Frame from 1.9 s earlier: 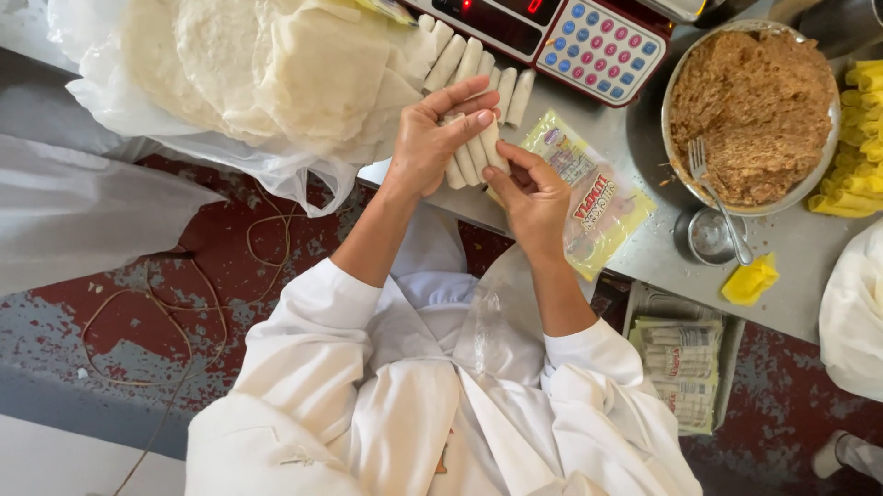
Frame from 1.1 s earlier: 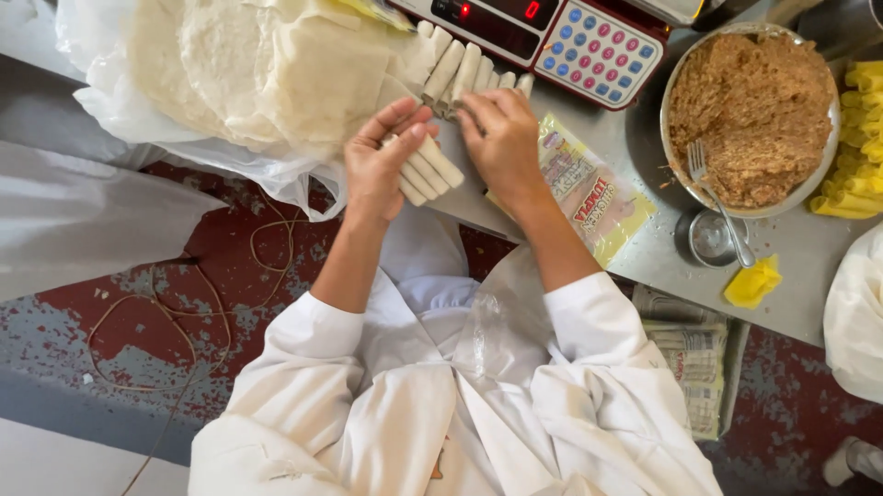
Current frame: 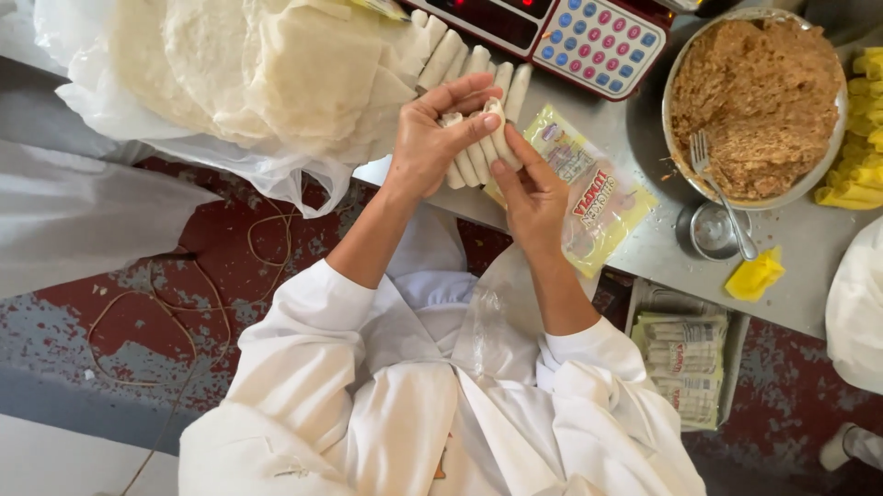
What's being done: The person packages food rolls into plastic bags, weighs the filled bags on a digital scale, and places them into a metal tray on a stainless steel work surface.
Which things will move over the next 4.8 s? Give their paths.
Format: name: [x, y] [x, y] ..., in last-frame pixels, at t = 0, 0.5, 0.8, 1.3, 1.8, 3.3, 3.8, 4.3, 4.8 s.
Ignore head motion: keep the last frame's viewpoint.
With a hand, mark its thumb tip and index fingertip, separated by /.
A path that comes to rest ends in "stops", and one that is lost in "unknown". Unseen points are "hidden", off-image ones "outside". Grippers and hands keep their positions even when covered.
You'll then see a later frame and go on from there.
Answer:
printed lumpia plastic bag: [579, 187] [579, 187] [567, 182] [631, 153] [571, 178] [601, 184] [610, 180] [600, 196] [575, 268]
bunch of white spring rolls: [476, 146] [608, 198] [700, 291] [609, 301] [605, 274] [605, 207] [608, 169] [594, 180] [543, 239]
left hand: [498, 117]/[490, 79] [595, 165]/[598, 121] [622, 261]/[640, 244] [625, 235]/[643, 225] [581, 243]/[592, 243] [644, 311]/[661, 278] [615, 287]/[622, 285] [644, 320]/[653, 308] [532, 265]/[531, 212]
right hand: [497, 163]/[511, 131] [585, 229]/[637, 193] [694, 307]/[731, 286] [612, 322]/[634, 290] [607, 291]/[625, 258] [598, 262]/[632, 222] [611, 252]/[632, 208] [615, 258]/[619, 212] [570, 298]/[563, 260]

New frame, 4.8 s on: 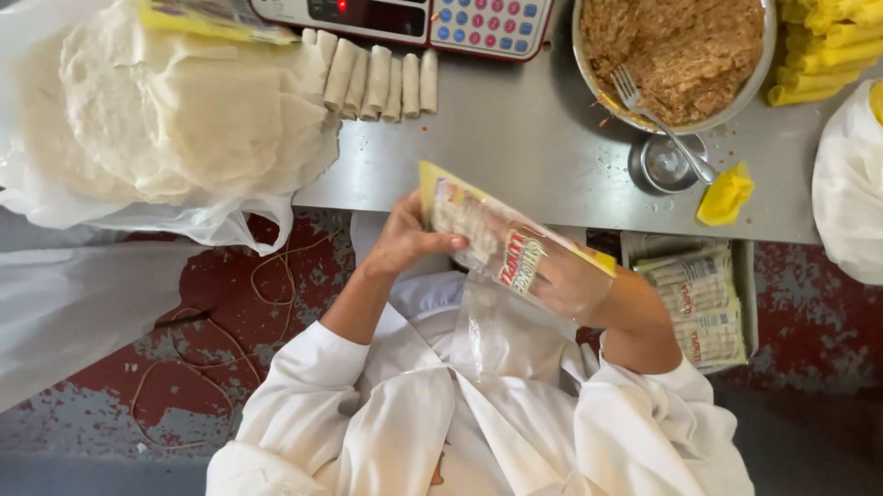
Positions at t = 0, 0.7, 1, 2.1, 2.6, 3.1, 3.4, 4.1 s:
printed lumpia plastic bag: [510, 245] [348, 287] [360, 237] [574, 190] [523, 184] [507, 177] stops
bunch of white spring rolls: [469, 225] [306, 266] [329, 223] [539, 174] [514, 163] [503, 162] [500, 162] [495, 160]
white spring roll: [429, 81] [403, 71] [527, 188] hidden hidden hidden hidden hidden
left hand: [473, 253]/[461, 201] [305, 285]/[299, 228] [327, 223]/[330, 179] [545, 179]/[540, 174] [512, 165]/[517, 126] [593, 240]/[593, 225] [590, 241]/[593, 227] [577, 205]/[580, 193]
right hand: [500, 277]/[484, 241] [424, 80]/[413, 73] [539, 199]/[544, 188] [633, 219]/[637, 192] [541, 245]/[555, 204] [553, 241]/[546, 230] [551, 244]/[542, 239] [539, 229]/[536, 221]

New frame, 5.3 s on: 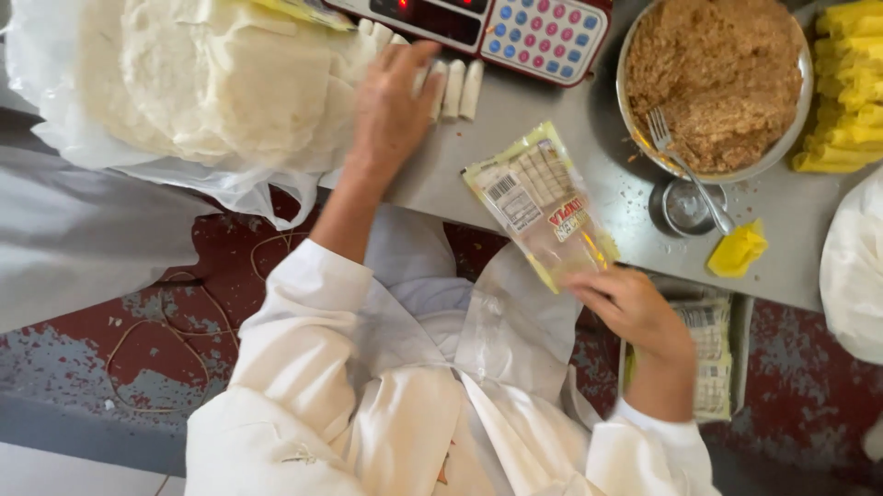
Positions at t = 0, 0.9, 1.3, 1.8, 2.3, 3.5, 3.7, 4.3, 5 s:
bunch of white spring rolls: [531, 176] [506, 195] [506, 195] [506, 195] [506, 195] [506, 195] hidden hidden hidden
second bunch of white spring rolls: hidden [502, 101] [515, 130] [497, 127] [495, 131] [404, 166] [416, 159] [387, 144] [414, 149]
left hand: [441, 82]/[438, 51] [379, 55]/[373, 52] [433, 87]/[430, 45] [496, 146]/[488, 101] [487, 130]/[486, 93] [400, 114]/[404, 88] [415, 109]/[416, 79] [380, 94]/[373, 73] [412, 108]/[411, 84]
right hand: [577, 295]/[559, 280] [526, 124]/[518, 104] [522, 149]/[529, 143] [510, 156]/[524, 137] [487, 169]/[513, 141] [482, 103]/[473, 93] [463, 139]/[457, 135] [441, 126]/[442, 109] [437, 149]/[446, 129]

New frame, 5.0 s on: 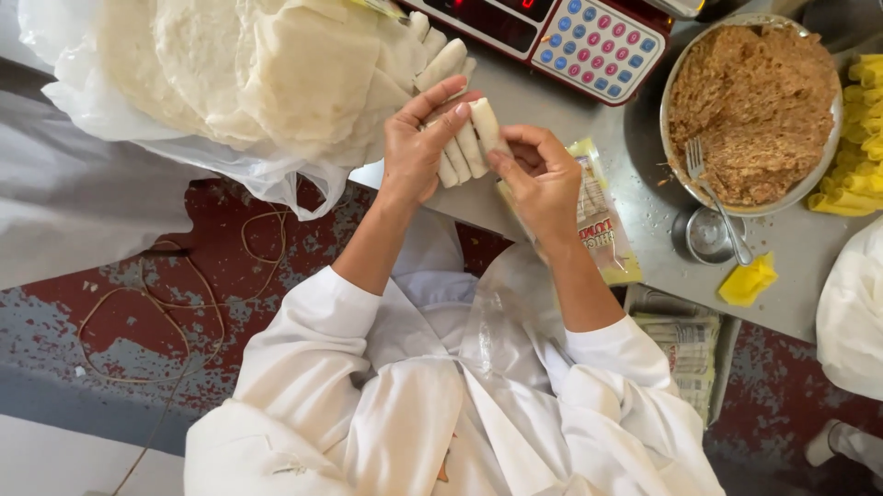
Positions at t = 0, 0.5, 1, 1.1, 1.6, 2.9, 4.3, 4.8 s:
printed lumpia plastic bag: [573, 220] [573, 220] [573, 220] [573, 220] [573, 220] [591, 215] stops
second bunch of white spring rolls: [462, 149] [395, 149] [426, 157] [442, 152] [480, 157] [582, 366] [612, 255] [611, 265]
left hand: [465, 106]/[463, 80] [390, 108]/[383, 90] [425, 121]/[422, 95] [443, 117]/[439, 93] [492, 131]/[490, 99] [597, 294]/[588, 303] [574, 184]/[584, 148] [451, 72]/[449, 52]
right hand: [488, 153]/[500, 133] [484, 109]/[478, 88] [464, 136]/[474, 99] [468, 153]/[479, 119] [494, 176]/[509, 137] [590, 388]/[594, 338] [589, 285]/[612, 255] [638, 318]/[642, 297]

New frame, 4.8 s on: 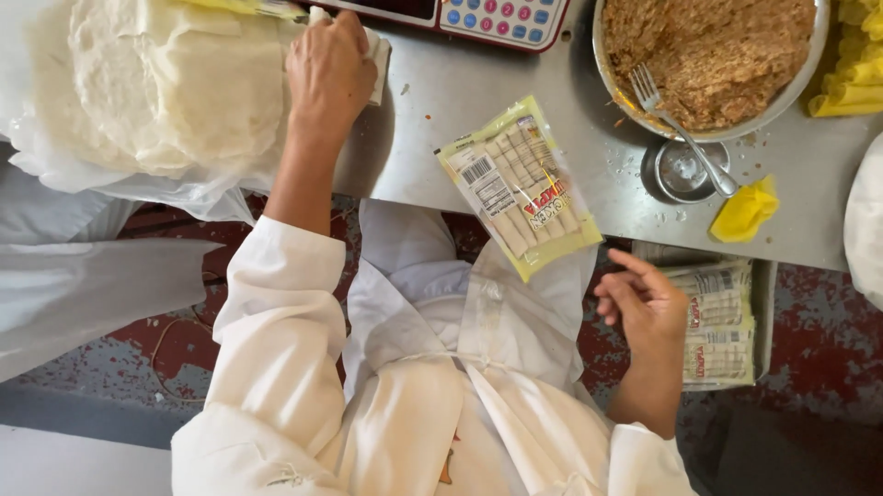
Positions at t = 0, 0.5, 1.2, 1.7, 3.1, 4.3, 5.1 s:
printed lumpia plastic bag: [517, 187] [517, 187] [517, 187] [517, 187] [538, 185] [522, 188] [523, 186]
bunch of white spring rolls: [505, 158] [505, 158] [505, 158] [505, 158] [524, 155] [510, 157] [513, 162]
second bunch of white spring rolls: [533, 216] [533, 216] hidden hidden [564, 218] [537, 227] [538, 218]
white spring roll: [320, 19] [552, 211] [581, 221] [587, 242] [658, 182] [643, 188] [689, 200]
left hand: [364, 59]/[355, 39] [548, 223]/[562, 187] [576, 214]/[585, 199] [583, 248]/[594, 228] [585, 243]/[589, 165] [559, 208]/[561, 187] [559, 271]/[590, 202]
right hand: [609, 275]/[612, 252] [579, 230]/[583, 200] [626, 203]/[629, 198] [582, 254]/[599, 228] [648, 217]/[653, 204] [578, 266]/[577, 237] [689, 222]/[695, 211]

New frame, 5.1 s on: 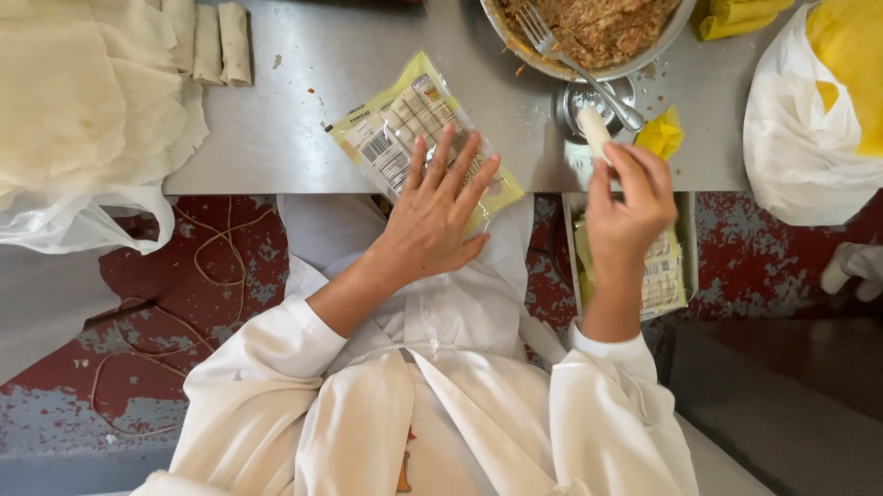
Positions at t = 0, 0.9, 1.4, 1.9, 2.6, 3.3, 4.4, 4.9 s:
printed lumpia plastic bag: [425, 147] [433, 141] [429, 144] [429, 141] [433, 141] [427, 148] [427, 155] [452, 122]
bunch of white spring rolls: [411, 121] [419, 113] [416, 117] [419, 114] [421, 114] [414, 121] [408, 123] [389, 137]
second bunch of white spring rolls: [448, 179] [450, 174] [446, 173] [446, 171] [450, 171] [445, 175] [444, 183] [489, 98]
white spring roll: [596, 135] [547, 189] [521, 217] [511, 204] [515, 224] [506, 197] hidden hidden
left hand: [484, 232]/[499, 153] [520, 245]/[534, 242] [494, 186]/[523, 162] [485, 177]/[510, 145] [489, 214]/[521, 199] [509, 228]/[523, 208] [391, 118]/[379, 71] [328, 132]/[312, 101]
right hand: [601, 158]/[604, 146] [527, 249]/[531, 235] [531, 237]/[536, 223] [523, 226]/[524, 216] [522, 240]/[530, 232] [512, 194]/[524, 196] [450, 218]/[476, 162] [519, 31]/[519, 20]

